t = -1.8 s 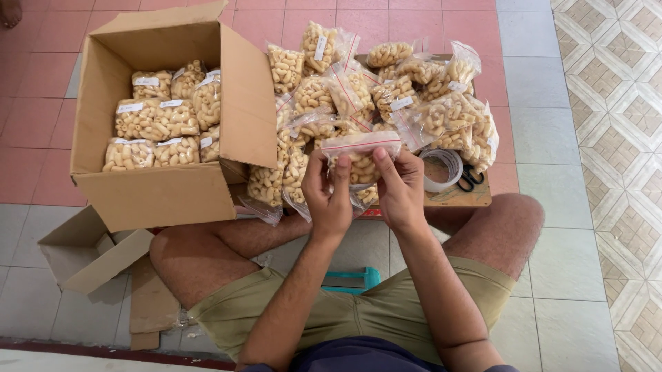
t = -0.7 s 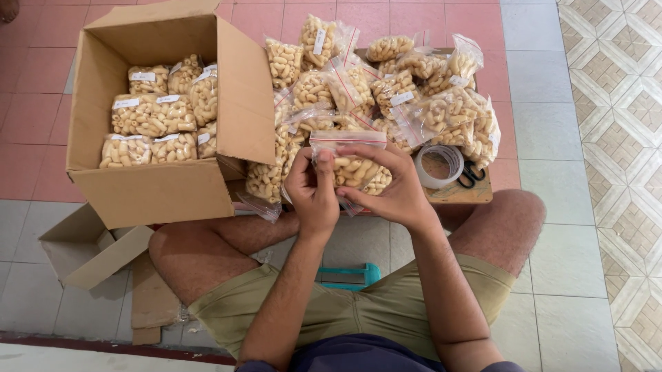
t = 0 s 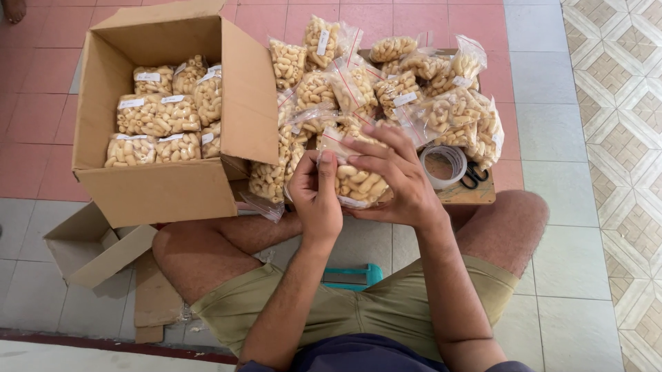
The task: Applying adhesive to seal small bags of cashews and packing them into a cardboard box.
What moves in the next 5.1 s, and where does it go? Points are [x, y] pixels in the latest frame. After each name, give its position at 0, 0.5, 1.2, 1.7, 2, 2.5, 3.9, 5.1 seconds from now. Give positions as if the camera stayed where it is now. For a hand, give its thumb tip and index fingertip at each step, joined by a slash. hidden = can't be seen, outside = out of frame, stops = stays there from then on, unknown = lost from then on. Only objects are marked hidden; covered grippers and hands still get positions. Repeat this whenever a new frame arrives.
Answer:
clear labelled snack bag: [357, 178] [364, 194] [368, 191] [365, 172] [370, 168] [367, 152] [273, 162] [178, 46]
large open cardboard box: [168, 118] [168, 118] [168, 118] [168, 118] [168, 118] [168, 118] [168, 118] [155, 104]
left hand: [327, 153]/[335, 173] [326, 162]/[314, 143] [354, 203]/[360, 167] [362, 182]/[343, 137] [389, 201]/[350, 135] [377, 180]/[347, 129] [286, 180]/[257, 134] [202, 145]/[208, 151]
right hand: [338, 204]/[349, 161] [342, 209]/[361, 179] [346, 213]/[380, 162] [353, 198]/[386, 150] [367, 203]/[395, 143] [365, 176]/[393, 134] [298, 192]/[307, 152] [187, 53]/[173, 21]

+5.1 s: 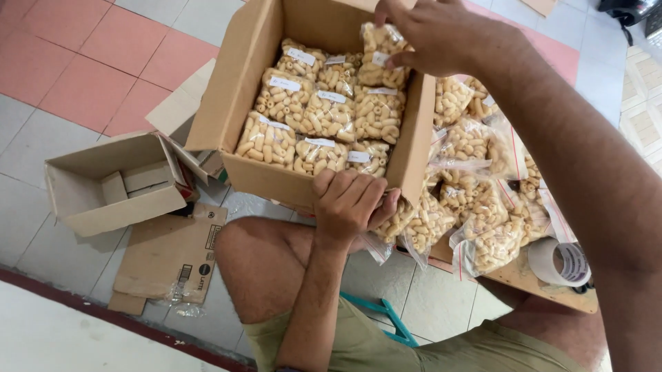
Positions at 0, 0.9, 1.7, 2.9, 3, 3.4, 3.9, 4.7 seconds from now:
clear labelled snack bag: [383, 54] [378, 49] [367, 78] [381, 72] stops
large open cardboard box: [319, 103] [315, 102] [313, 104] [311, 108] [311, 107] [312, 106] [325, 107] [359, 119]
left hand: [396, 188]/[382, 189] [390, 187]/[377, 189] [390, 189]/[377, 189] [389, 188]/[376, 187] [388, 189]/[376, 187] [389, 190]/[372, 194] [389, 191]/[375, 192] [388, 189]/[368, 186]
right hand: [384, 64]/[382, 22] [381, 43]/[396, 24] [384, 84]/[363, 62] [315, 112]/[290, 99] [327, 105]/[280, 96] [354, 108]/[316, 103] [473, 196]/[461, 186] [508, 189]/[514, 172]

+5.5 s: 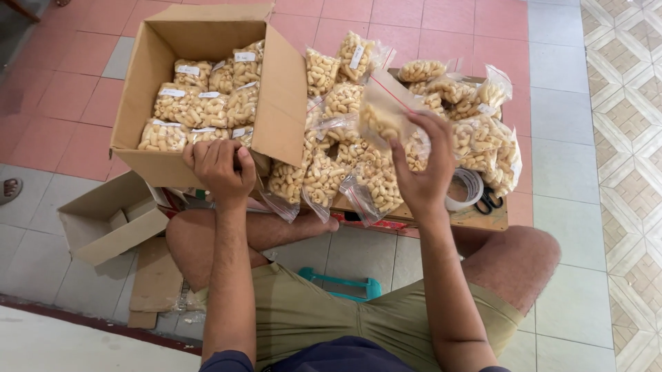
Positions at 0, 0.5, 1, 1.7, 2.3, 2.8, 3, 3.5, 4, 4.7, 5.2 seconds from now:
clear labelled snack bag: [389, 114] [364, 164] [349, 169] [366, 167] [359, 178] [363, 185] [370, 169] [379, 164] [345, 168] [246, 125] [228, 94]
left hand: [245, 147]/[241, 153] [341, 168]/[343, 157] [318, 167]/[307, 149] [342, 162]/[343, 164] [329, 161]/[316, 153] [345, 177]/[353, 159] [370, 195]/[353, 142] [364, 195]/[344, 142] [322, 189]/[326, 156] [228, 151]/[219, 131] [236, 148]/[232, 146]
right hand: [395, 138]/[410, 114] [385, 172]/[404, 144] [355, 185]/[347, 169] [363, 186]/[366, 151] [337, 200]/[358, 160] [351, 194]/[370, 160] [362, 187]/[388, 147] [381, 185]/[399, 142] [345, 192]/[359, 136] [243, 132]/[229, 95] unknown

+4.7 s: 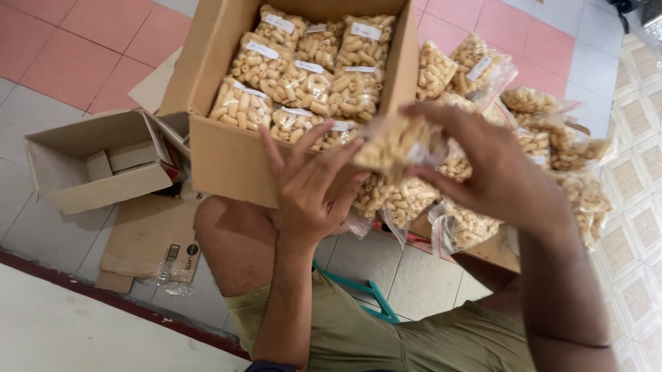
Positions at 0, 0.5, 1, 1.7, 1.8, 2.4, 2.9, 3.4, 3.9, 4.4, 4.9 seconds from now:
clear labelled snack bag: [397, 145] [346, 83] [315, 44] [323, 43] stops
clear labelled snack bag: [581, 191] [581, 191] [581, 191] [581, 191] [581, 191] [581, 191] [580, 197] [565, 205] [525, 211] [525, 211] [518, 217]
large open cardboard box: [297, 88] [298, 78] [296, 77] [298, 76] [299, 76] [317, 79] [342, 82] [351, 88] [371, 119] stops
left hand: [367, 172]/[362, 144] [358, 162]/[344, 153] [358, 164]/[345, 153] [355, 164]/[342, 152] [356, 164]/[341, 154] [357, 179]/[330, 154] [362, 177]/[335, 156] [363, 178]/[335, 160] [489, 224]/[487, 205] [556, 225]/[548, 217] [542, 224]/[538, 222]

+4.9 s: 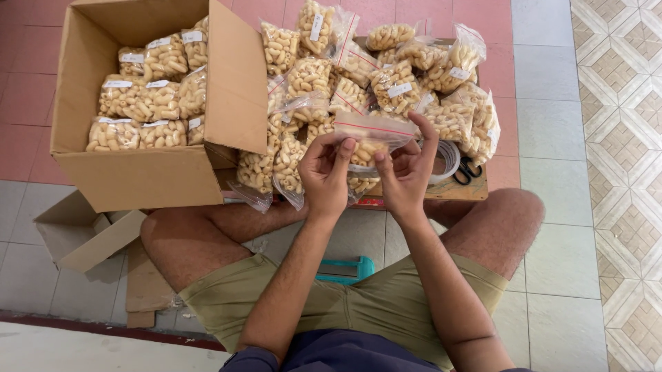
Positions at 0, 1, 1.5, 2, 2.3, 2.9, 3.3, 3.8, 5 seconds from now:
clear labelled snack bag: [370, 143] [364, 154] [357, 162] [364, 169] [362, 174] [372, 149] [369, 146] [365, 143] [356, 139]
left hand: [352, 140]/[351, 139] [368, 165]/[352, 148] [358, 164]/[313, 147] [378, 176]/[364, 136] [371, 185]/[354, 155] [372, 170]/[353, 123] [362, 158]/[347, 123] [357, 154]/[345, 124] [351, 153]/[334, 125]
right hand: [377, 155]/[415, 121] [354, 178]/[370, 135] [344, 183]/[363, 145] [347, 184]/[371, 158] [347, 180]/[370, 156] [355, 162]/[386, 125] [352, 160]/[385, 123] [369, 153]/[379, 120] [374, 152]/[372, 115]

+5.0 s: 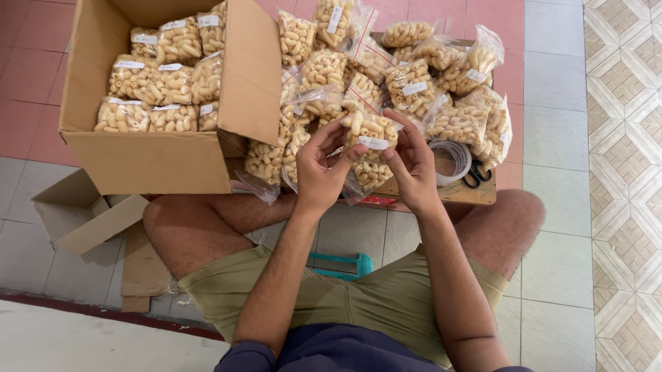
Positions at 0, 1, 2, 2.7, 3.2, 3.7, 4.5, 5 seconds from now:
clear labelled snack bag: [370, 134] [364, 136] [230, 94] [111, 1] [110, 26] [115, 25] [123, 24] [123, 24]
large open cardboard box: [163, 85] [163, 85] [133, 89] [133, 78] [129, 71] [125, 70] [134, 74] [124, 71]
left hand: [367, 147]/[352, 118] [361, 154]/[346, 124] [197, 142]/[162, 109] [192, 139]/[171, 114] [193, 140]/[170, 121] [191, 141]/[168, 121] [190, 143]/[170, 124] [224, 101]/[183, 91]
right hand: [391, 147]/[391, 110] [351, 162]/[380, 109] [246, 111]/[242, 63] [119, 7]/outside [111, 19]/outside unknown

